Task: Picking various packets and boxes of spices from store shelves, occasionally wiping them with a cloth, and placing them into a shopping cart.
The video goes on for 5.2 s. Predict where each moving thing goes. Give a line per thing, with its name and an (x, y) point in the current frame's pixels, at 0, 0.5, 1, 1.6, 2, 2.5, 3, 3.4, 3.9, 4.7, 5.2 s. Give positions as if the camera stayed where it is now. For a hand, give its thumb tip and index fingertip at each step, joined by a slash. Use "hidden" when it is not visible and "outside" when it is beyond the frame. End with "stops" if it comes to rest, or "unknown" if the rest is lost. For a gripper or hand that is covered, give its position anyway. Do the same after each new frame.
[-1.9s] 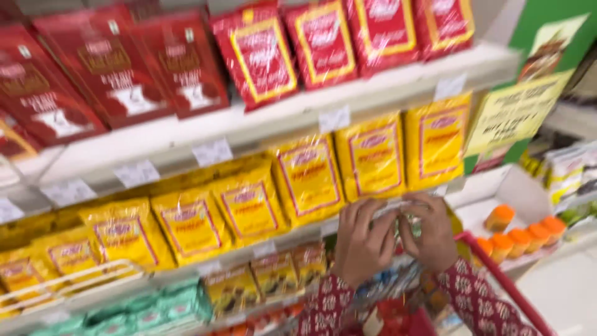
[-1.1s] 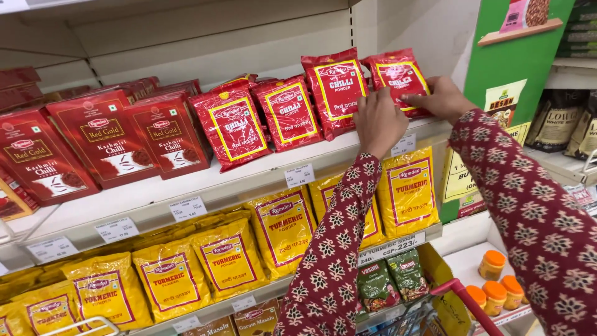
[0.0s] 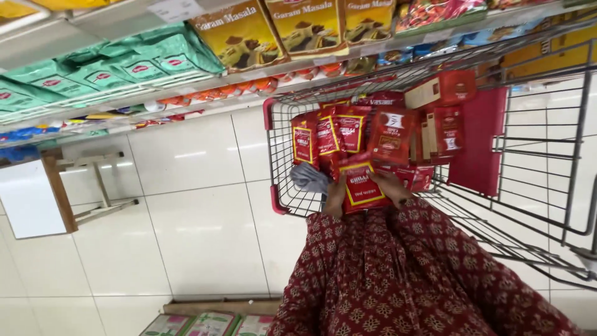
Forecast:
large red chilli powder packet: (362, 185) (346, 155) stops
large red chilli powder packet: hidden hidden hidden hidden hidden (375, 163) (352, 123) stops
left hand: (343, 171)/(342, 171) (332, 133)/(319, 117) unknown
right hand: (368, 174)/(367, 173) (398, 119)/(406, 100) unknown

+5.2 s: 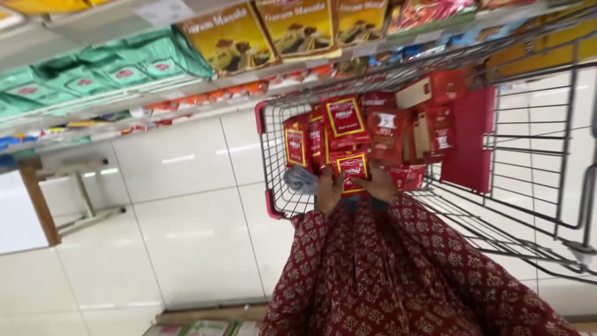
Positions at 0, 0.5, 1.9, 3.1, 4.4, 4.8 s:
small red chilli powder packet: (352, 173) (349, 185) (349, 185) (349, 185) hidden hidden
small red chilli powder packet with yellow sticker: hidden hidden hidden (366, 194) (362, 220) hidden
grey-blue cloth: (300, 180) (300, 180) (300, 180) (300, 180) (343, 179) (358, 175)
left hand: (344, 172)/(334, 173) (347, 137)/(331, 116) unknown
right hand: (352, 179)/(357, 163) (385, 132)/(394, 110) unknown

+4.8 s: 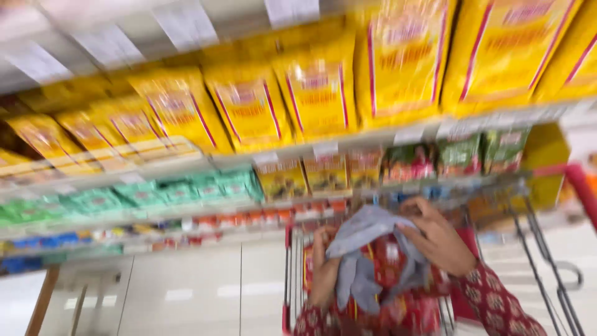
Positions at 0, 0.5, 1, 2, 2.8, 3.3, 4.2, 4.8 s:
grey-blue cloth: (373, 252) outside outside outside outside outside (206, 1) (179, 8)
left hand: (345, 248)/(336, 232) (395, 46)/outside outside outside outside outside (185, 10)/outside outside
right hand: (400, 223)/(393, 212) outside outside outside outside outside (212, 10)/outside (164, 12)/(186, 7)

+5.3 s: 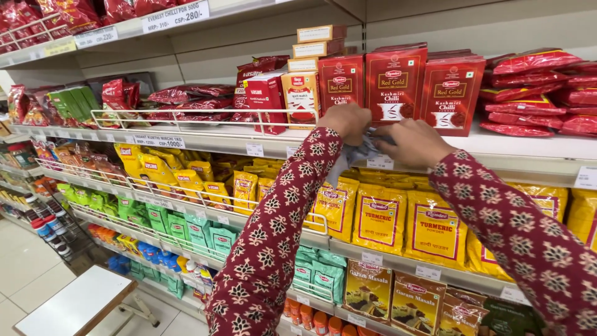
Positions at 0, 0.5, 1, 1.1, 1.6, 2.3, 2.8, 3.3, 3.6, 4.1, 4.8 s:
grey-blue cloth: (359, 149) (450, 164) (558, 189) (572, 192) (451, 170) (359, 162) (574, 186) outside outside outside outside
left hand: (354, 139)/(361, 130) (446, 151)/(453, 138) (550, 177)/(589, 140) (559, 181)/outside (448, 155)/(471, 126) (354, 140)/(366, 128) (560, 163)/outside outside outside outside outside
right hand: (376, 145)/(374, 136) (479, 160)/(474, 142) outside outside (471, 176)/(478, 146) (379, 164)/(376, 142) outside outside outside outside outside

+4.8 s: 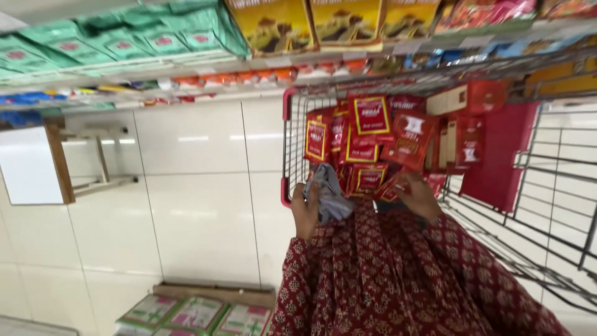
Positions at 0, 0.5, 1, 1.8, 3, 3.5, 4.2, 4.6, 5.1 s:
small red chilli powder packet with yellow sticker: (390, 188) (382, 177) (414, 176) hidden hidden (420, 196) (458, 186) (425, 233) (434, 202)
grey-blue cloth: (328, 194) (327, 196) (362, 179) (413, 173) (406, 170) (386, 187) (424, 205) (447, 174) (379, 199)
left hand: (316, 186)/(312, 187) (310, 186)/(312, 190) (349, 180)/(344, 183) (423, 213)/(437, 188) (414, 214)/(427, 197) (391, 191)/(378, 171) (423, 228)/(426, 214) (443, 215)/(461, 179) (381, 217)/(384, 197)
right hand: (394, 189)/(397, 182) (376, 176)/(381, 162) (439, 171)/(441, 178) (429, 183)/(399, 174) (443, 183)/(400, 175) (476, 175)/(421, 164) (431, 204)/(451, 168) (462, 193)/(430, 171) (455, 192)/(443, 184)

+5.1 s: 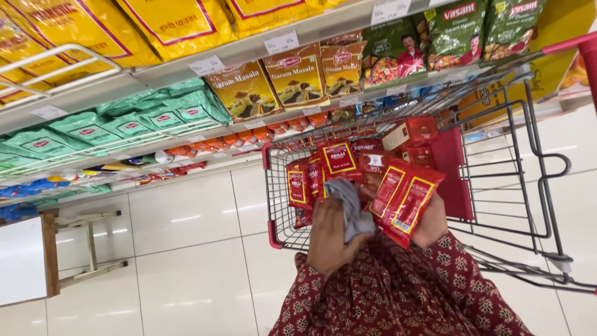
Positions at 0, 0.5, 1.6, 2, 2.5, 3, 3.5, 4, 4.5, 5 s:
small red chilli powder packet: (335, 210) (335, 210) (335, 210) (335, 210) (335, 210) (335, 210) (335, 210) (335, 210) (380, 196) (374, 189)
small red chilli powder packet with yellow sticker: (404, 200) (357, 184) hidden hidden hidden hidden hidden hidden hidden hidden
grey-blue cloth: (351, 207) hidden hidden hidden hidden hidden hidden (356, 189) (353, 188) (328, 198)
left hand: (356, 223)/(354, 204) (360, 181)/(343, 158) unknown
right hand: (418, 186)/(408, 182) (372, 200)/(373, 158) unknown

